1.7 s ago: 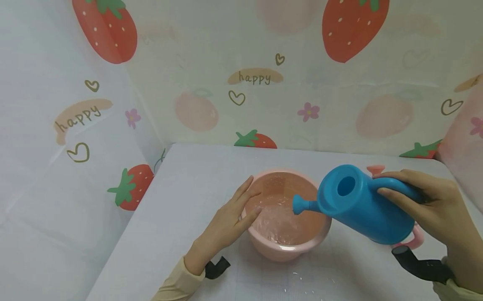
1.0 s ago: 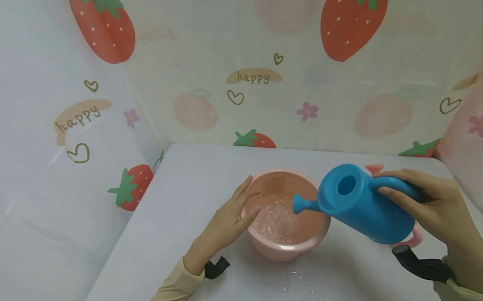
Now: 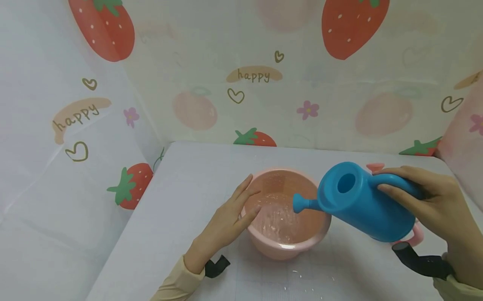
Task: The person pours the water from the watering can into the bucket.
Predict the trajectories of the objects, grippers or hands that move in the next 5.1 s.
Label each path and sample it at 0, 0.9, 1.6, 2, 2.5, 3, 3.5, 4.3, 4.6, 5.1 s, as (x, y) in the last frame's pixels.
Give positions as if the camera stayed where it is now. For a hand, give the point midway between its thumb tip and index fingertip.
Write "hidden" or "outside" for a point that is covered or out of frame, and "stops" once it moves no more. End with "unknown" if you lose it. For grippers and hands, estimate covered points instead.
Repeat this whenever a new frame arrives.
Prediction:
blue watering can: (365, 202) (364, 201) (363, 200) (361, 200) (358, 199) (356, 198) (353, 198) stops
right hand: (366, 180) (361, 179) (359, 175) (356, 174) (350, 173) (345, 171) (342, 171) (338, 172) stops

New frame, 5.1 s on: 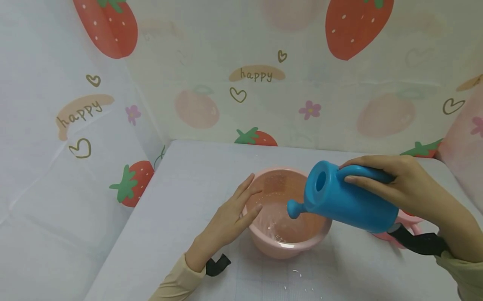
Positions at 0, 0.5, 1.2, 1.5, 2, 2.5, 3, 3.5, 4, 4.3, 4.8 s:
blue watering can: (351, 198) (352, 197) (356, 198) (359, 199) (362, 201) (365, 202) (366, 204) (368, 208) (370, 217) (371, 226) (375, 218)
right hand: (337, 174) (344, 174) (358, 177) (363, 178) (373, 180) (379, 183) (384, 186) (388, 191) (389, 200) (391, 208) (398, 207)

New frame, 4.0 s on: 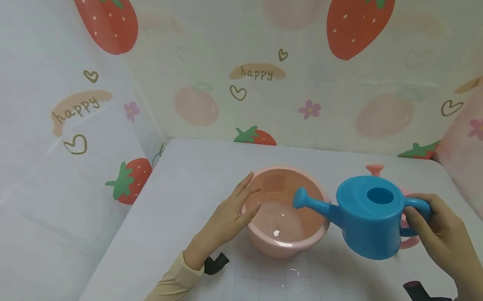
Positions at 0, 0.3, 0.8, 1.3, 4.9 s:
blue watering can: (370, 217) (371, 226) (375, 218) (382, 207) hidden
right hand: (389, 201) (391, 208) (398, 208) (406, 203) unknown

